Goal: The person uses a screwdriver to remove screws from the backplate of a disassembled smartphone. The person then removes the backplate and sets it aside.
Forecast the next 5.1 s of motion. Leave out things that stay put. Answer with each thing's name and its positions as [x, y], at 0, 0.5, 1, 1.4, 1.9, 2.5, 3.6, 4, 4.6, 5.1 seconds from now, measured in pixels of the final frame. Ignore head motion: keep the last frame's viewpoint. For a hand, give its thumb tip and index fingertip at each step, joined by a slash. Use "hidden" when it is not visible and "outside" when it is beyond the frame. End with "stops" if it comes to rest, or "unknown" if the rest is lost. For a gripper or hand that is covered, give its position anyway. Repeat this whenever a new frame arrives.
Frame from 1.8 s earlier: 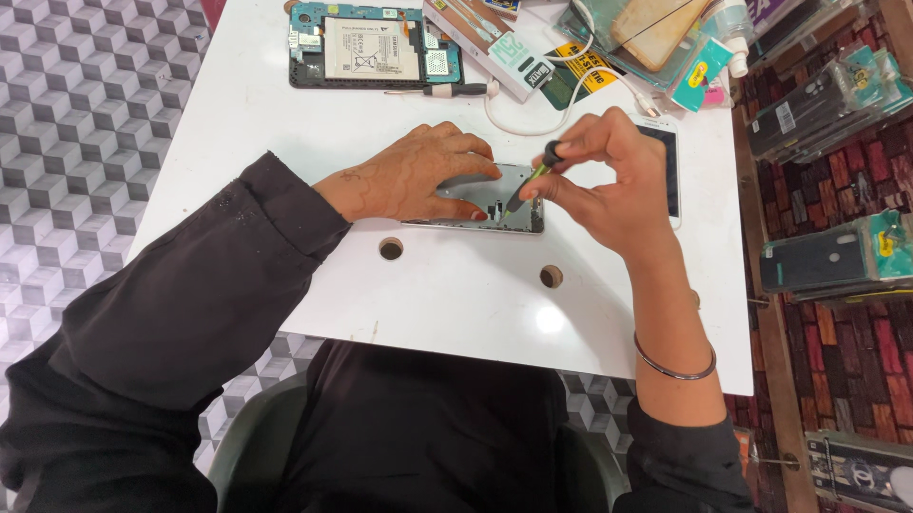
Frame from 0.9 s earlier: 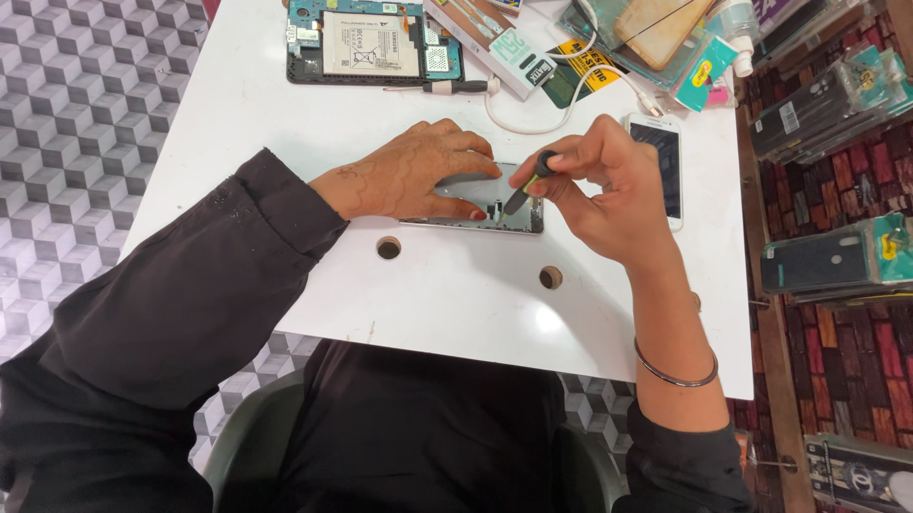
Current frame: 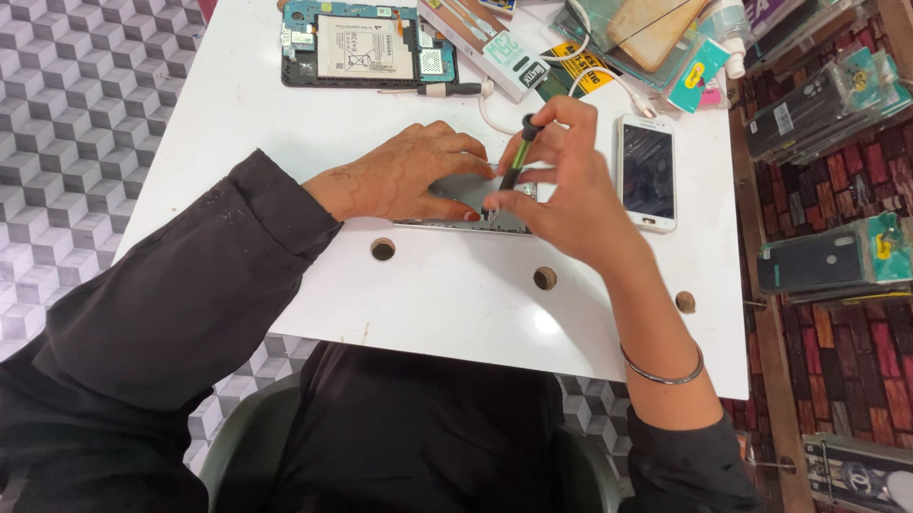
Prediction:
green and black screwdriver: [516, 161] [588, 150] [589, 152] [585, 161] [581, 155] [543, 201] [542, 204] [529, 215] [547, 195] [548, 204]
left hand: [472, 226]/[489, 183] [459, 238]/[488, 180] [460, 238]/[486, 180] [461, 241]/[485, 180] [460, 240]/[486, 179] [460, 238]/[487, 206] stops
right hand: [494, 197]/[543, 126] [568, 160]/[582, 150] [570, 173]/[583, 157] [572, 178]/[577, 166] [565, 162]/[574, 160] [528, 227]/[523, 222] [524, 236]/[523, 225] [524, 232]/[518, 220] [529, 221]/[523, 207] [531, 232]/[522, 214]

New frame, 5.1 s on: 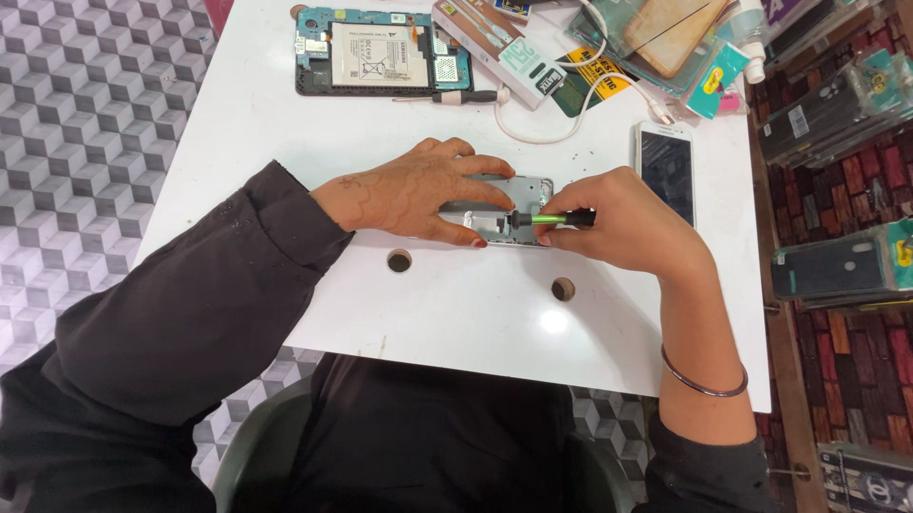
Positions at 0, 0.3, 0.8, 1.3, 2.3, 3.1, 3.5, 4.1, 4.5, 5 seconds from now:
left hand: [476, 249]/[506, 216] [477, 251]/[505, 215] [481, 252]/[514, 212] [476, 125]/[390, 13] [476, 157]/[416, 39] [508, 191]/[552, 202] [477, 165]/[522, 112] [486, 197]/[487, 79] [485, 202]/[489, 84] [485, 208]/[488, 85]
right hand: [549, 246]/[540, 226] [554, 252]/[543, 232] [555, 243]/[546, 228] [558, 235]/[544, 213] [554, 230]/[541, 209] [556, 232]/[554, 211] [559, 224]/[548, 209] [559, 232]/[549, 194] [556, 238]/[547, 206] [549, 241]/[540, 211]

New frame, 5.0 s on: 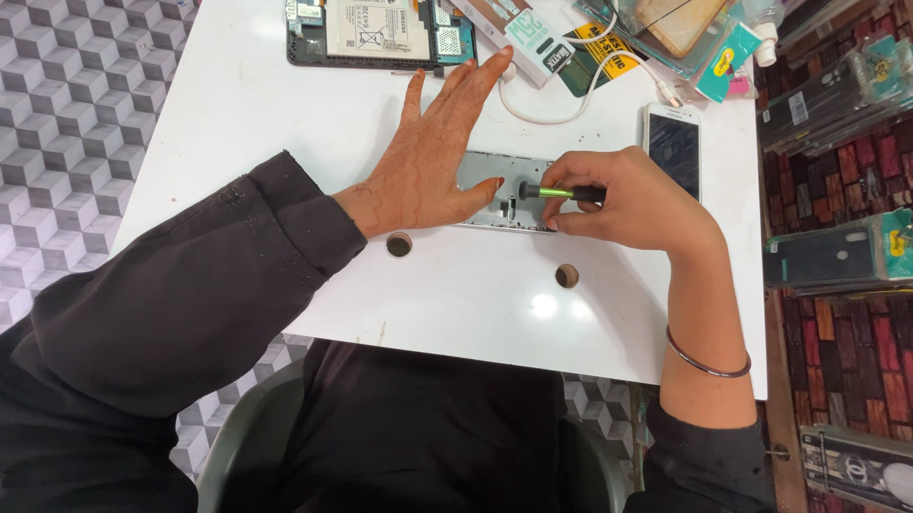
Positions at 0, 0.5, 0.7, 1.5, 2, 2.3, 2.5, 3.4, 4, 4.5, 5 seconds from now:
green and black screwdriver: [573, 192] [566, 189] [562, 188] [566, 178] [559, 184] [557, 185] [553, 188] [555, 201] [553, 205] [553, 202] [634, 95]
left hand: [492, 189]/[501, 58] [493, 196]/[502, 64] [492, 197]/[502, 68] [490, 197]/[497, 68] [491, 199]/[499, 69] [489, 201]/[496, 70] [488, 201]/[497, 72] [490, 202]/[494, 75] [489, 203]/[495, 76] [490, 204]/[496, 78] [506, 240]/[534, 207]
right hand: [558, 225]/[549, 193] [542, 220]/[541, 192] [543, 215]/[540, 189] [546, 196]/[540, 174] [545, 199]/[535, 180] [544, 201]/[534, 180] [553, 197]/[530, 182] [555, 219]/[535, 199] [552, 223]/[539, 208] [560, 215]/[543, 206] [619, 92]/[640, 81]

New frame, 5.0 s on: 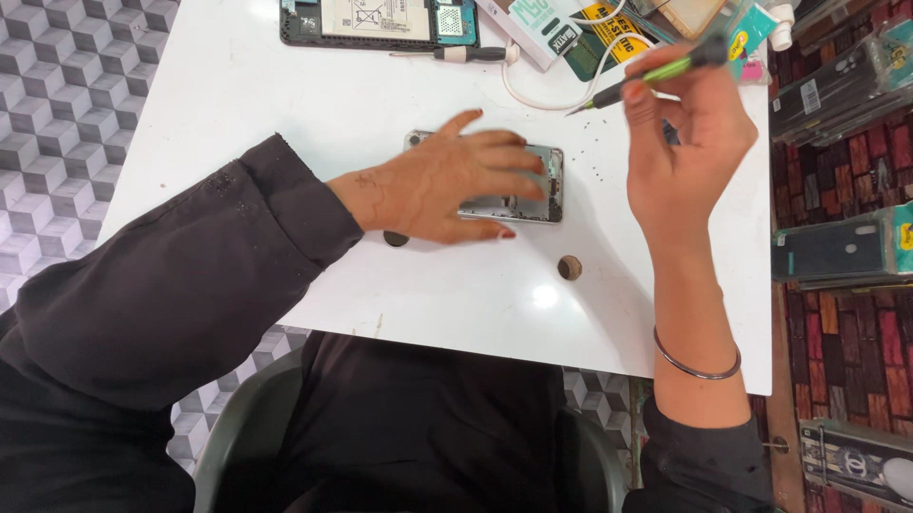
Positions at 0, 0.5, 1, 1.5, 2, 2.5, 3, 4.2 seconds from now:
green and black screwdriver: [639, 83] [575, 140] [570, 146] [568, 147] [569, 149] [568, 148] [567, 149] [562, 160]
left hand: [504, 233]/[533, 199] [500, 218]/[526, 205] stops
right hand: [624, 79]/[646, 67] [573, 125]/[627, 93] [567, 127]/[614, 106] [564, 129]/[611, 99] [564, 130]/[611, 101] [566, 131]/[612, 103] [563, 131]/[612, 103] [536, 175]/[600, 115]

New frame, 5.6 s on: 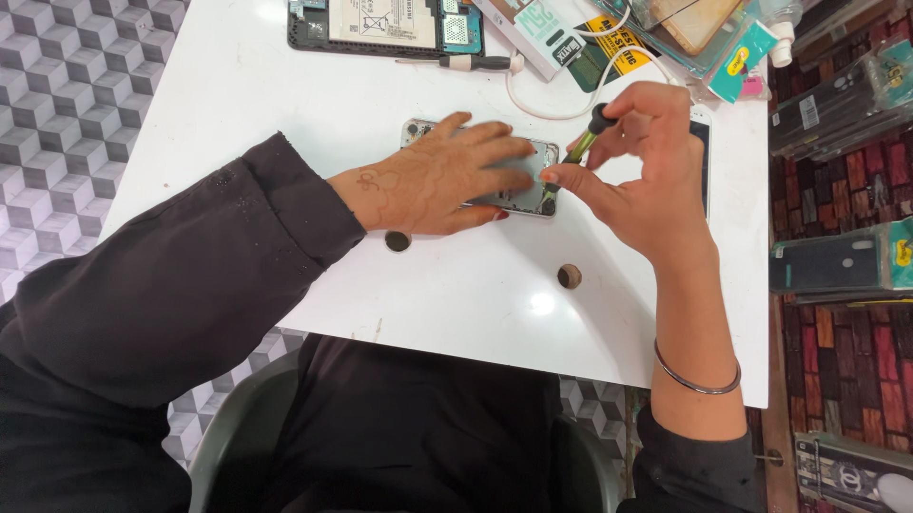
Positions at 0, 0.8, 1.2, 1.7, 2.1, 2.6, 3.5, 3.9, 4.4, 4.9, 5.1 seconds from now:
green and black screwdriver: [573, 157] [569, 162] [570, 163] [566, 160] [576, 161] [573, 165] [625, 107] [613, 157] [610, 156] [538, 179] [532, 192]
left hand: [496, 221]/[525, 189] [494, 202]/[520, 155] [492, 208]/[515, 157] [493, 207]/[512, 162] [494, 208]/[511, 165] [492, 207]/[511, 164] [496, 205]/[515, 162] [494, 205]/[513, 164] [473, 198]/[476, 120] [480, 226]/[491, 132] [477, 228]/[490, 132]
right hand: [556, 171]/[619, 110] [566, 171]/[616, 127] [567, 171]/[596, 144] [566, 172]/[612, 125] [552, 168]/[628, 111] [566, 160]/[626, 126] [624, 127]/[641, 63] [583, 171]/[585, 152] [589, 164]/[589, 157] [515, 198]/[518, 184] [507, 208]/[508, 192]

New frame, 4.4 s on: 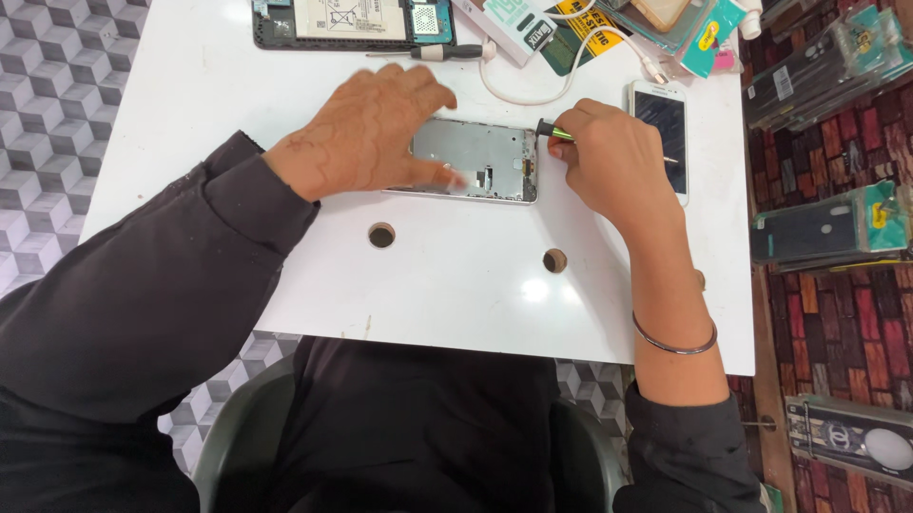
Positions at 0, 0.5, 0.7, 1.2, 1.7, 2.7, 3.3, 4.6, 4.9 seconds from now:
green and black screwdriver: [582, 138] [511, 165] [506, 178] [512, 175] [513, 188] [502, 193] [502, 188] stops
left hand: [450, 189]/[447, 111] [458, 216]/[463, 122] stops
right hand: [563, 148]/[562, 141] [489, 185]/[491, 171] [483, 196]/[483, 180] [485, 196]/[488, 182] [502, 198]/[477, 183] [502, 189]/[480, 184] [503, 190]/[485, 183] [505, 187]/[482, 184] [510, 183]/[485, 176]

